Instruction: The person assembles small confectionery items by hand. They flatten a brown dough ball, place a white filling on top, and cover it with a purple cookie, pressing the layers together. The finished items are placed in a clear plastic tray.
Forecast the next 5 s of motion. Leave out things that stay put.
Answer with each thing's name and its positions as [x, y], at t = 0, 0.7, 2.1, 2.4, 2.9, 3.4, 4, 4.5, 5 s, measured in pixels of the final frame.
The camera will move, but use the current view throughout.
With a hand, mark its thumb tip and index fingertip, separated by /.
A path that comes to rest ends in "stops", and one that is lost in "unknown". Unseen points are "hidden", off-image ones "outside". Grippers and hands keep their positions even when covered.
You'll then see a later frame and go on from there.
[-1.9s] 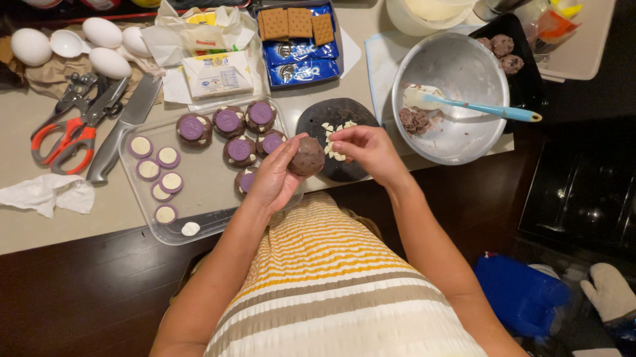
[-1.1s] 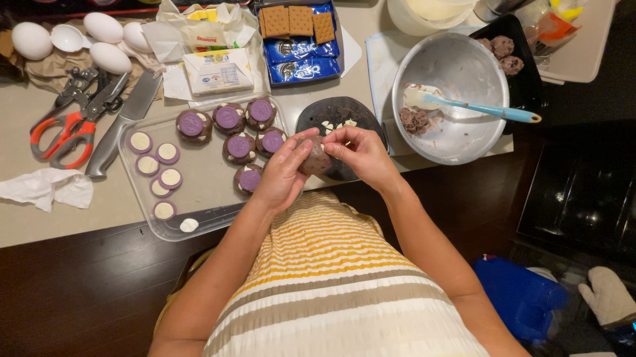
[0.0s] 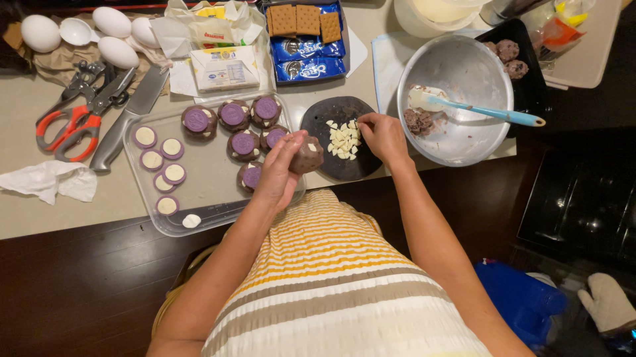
brown dough ball with white chips: [307, 155] [307, 144] [311, 145] [311, 146] [307, 146] [310, 158] [313, 168] [313, 163] [303, 151]
white chocolate chip: [312, 147] [313, 130] [315, 130] [316, 130] [313, 134] [322, 147] hidden hidden hidden
white chocolate chip: [357, 125] [323, 156] [316, 155] [315, 159] [315, 164] [315, 169] [314, 179] [315, 174] [305, 163]
left hand: [296, 140]/[304, 133] [282, 130]/[303, 121] [294, 139]/[303, 123] [291, 137]/[306, 123] [313, 154]/[304, 127] [286, 137]/[313, 137] [289, 127]/[332, 145] [291, 127]/[330, 141] [288, 136]/[304, 128]
right hand: [359, 122]/[358, 117] [329, 157]/[326, 151] [318, 155]/[337, 137] [317, 154]/[336, 134] [362, 129]/[358, 119] [358, 124]/[356, 116] [312, 162]/[308, 151] [316, 151]/[307, 146] [338, 129]/[317, 116]

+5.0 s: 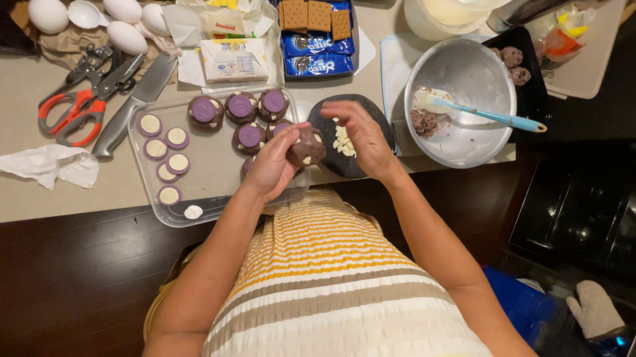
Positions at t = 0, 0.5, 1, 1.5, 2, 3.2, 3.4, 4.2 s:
brown dough ball with white chips: [306, 148] [277, 153] [245, 160] [176, 165] [205, 154] [222, 162] [220, 168] [235, 169]
purple cookie half: [178, 163] [178, 163] [178, 163] [205, 154] [222, 145] [229, 158] hidden hidden
left hand: [292, 132]/[308, 125] [263, 136]/[282, 126] [224, 149]/[243, 136] [156, 161]/[164, 143] [192, 149]/[199, 130] [197, 148]/[233, 133] [185, 149]/[244, 128] [219, 133]/[255, 116]
right hand: [344, 126]/[323, 113] [283, 175]/[277, 124] [255, 160]/[240, 124] [215, 159]/[197, 146] [239, 135]/[232, 124] [228, 174]/[212, 131] [222, 183]/[205, 143] [226, 184]/[215, 155]

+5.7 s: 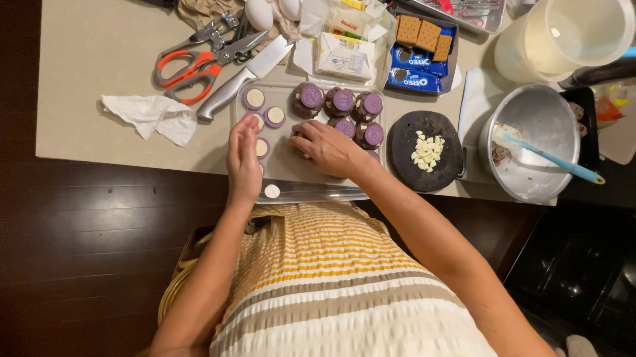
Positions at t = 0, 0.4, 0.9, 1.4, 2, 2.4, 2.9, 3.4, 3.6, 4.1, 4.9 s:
left hand: [250, 128]/[254, 114] [292, 159]/[287, 134] [302, 131]/[298, 109] [298, 131]/[295, 111] [297, 124]/[295, 97] [294, 120]/[298, 94] [321, 116]/[323, 105] [332, 94]/[328, 90] [330, 93]/[325, 92] [331, 120]/[328, 99] [315, 127]/[314, 98]
right hand: [301, 158]/[284, 138] [326, 141]/[322, 118] [315, 140]/[317, 110] [326, 138]/[319, 117] [333, 116]/[323, 97] [338, 97]/[320, 88] [349, 99]/[342, 85] [332, 131]/[337, 91] [322, 131]/[330, 90] [323, 139]/[333, 92] [383, 112]/[383, 90]

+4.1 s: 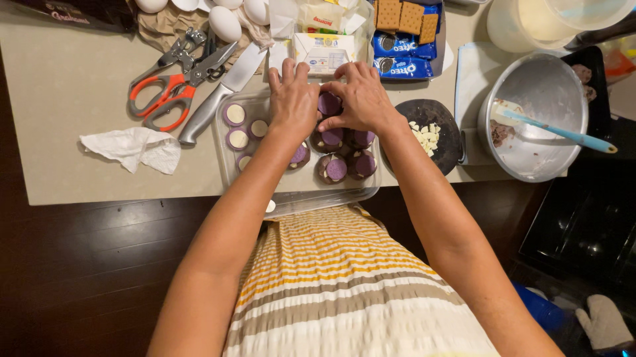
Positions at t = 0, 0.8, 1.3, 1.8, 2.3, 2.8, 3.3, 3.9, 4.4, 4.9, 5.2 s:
brown dough ball with white chips: [298, 155] [298, 155] [298, 155] [298, 155] [298, 155] [298, 155] [293, 149] [289, 145] [288, 136] stops
purple cookie half: [298, 154] [298, 154] [298, 154] [298, 154] [298, 154] hidden hidden [288, 143] [289, 134] stops
left hand: [321, 114]/[315, 92] [305, 123]/[300, 94] [339, 108]/[336, 101] [330, 103]/[333, 104] [334, 121]/[332, 109] [321, 124]/[329, 109] [304, 156]/[312, 130] [285, 165]/[275, 126] [262, 152]/[244, 115] [288, 145]/[280, 121] [288, 146]/[279, 125]
right hand: [315, 136]/[319, 84] [374, 98]/[372, 75] [359, 124]/[365, 98] [369, 121]/[369, 100] [375, 118]/[359, 94] [372, 115]/[358, 96] [347, 152]/[349, 123] [328, 145]/[337, 114] [319, 161]/[314, 139] [298, 146]/[297, 118] [299, 149]/[298, 121]

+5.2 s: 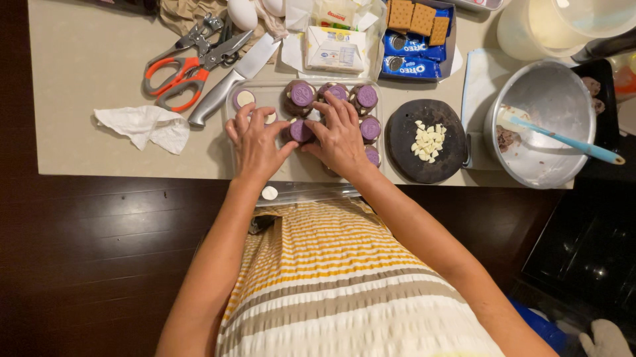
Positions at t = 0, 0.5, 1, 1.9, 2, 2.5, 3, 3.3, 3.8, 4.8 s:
lump of brown cookie dough: [508, 139] [508, 139] [508, 139] [508, 139] [508, 139] [508, 139] [465, 141] [454, 143] [475, 141] [525, 128]
left hand: [295, 146]/[288, 125] [288, 147]/[284, 138] [275, 143]/[281, 123] [289, 129]/[289, 110] [319, 139]/[323, 122] [438, 157]/[451, 141] [437, 115]/[448, 98] [430, 119]/[441, 105] [440, 122]/[451, 106] [486, 118]/[495, 100]
right hand: [306, 150]/[307, 122] [301, 148]/[300, 129] [314, 147]/[308, 127] [363, 154]/[362, 143] [364, 159]/[363, 147] [455, 164]/[458, 153] [415, 154]/[414, 127] [412, 159]/[410, 135] [432, 152]/[423, 129] [460, 134]/[473, 107]

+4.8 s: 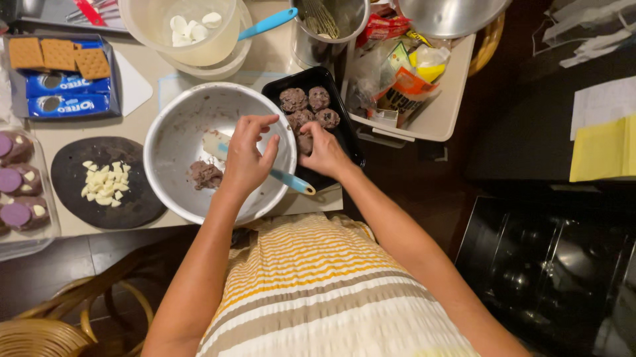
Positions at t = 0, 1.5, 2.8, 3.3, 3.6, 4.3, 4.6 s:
lump of brown cookie dough: [304, 144] [129, 172] outside outside [32, 163] outside outside
graham cracker square: [92, 63] [92, 63] [92, 63] [159, 56] [168, 63] hidden hidden
left hand: [276, 138]/[276, 118] [182, 162]/[178, 134] outside [76, 171]/[83, 146] [113, 164]/[121, 141] outside outside
right hand: [295, 154]/[301, 124] [191, 167]/[183, 134] [39, 221]/[9, 222] [187, 69]/[184, 42] [188, 76]/[193, 36] [63, 219]/[73, 217] [70, 223]/[66, 218]

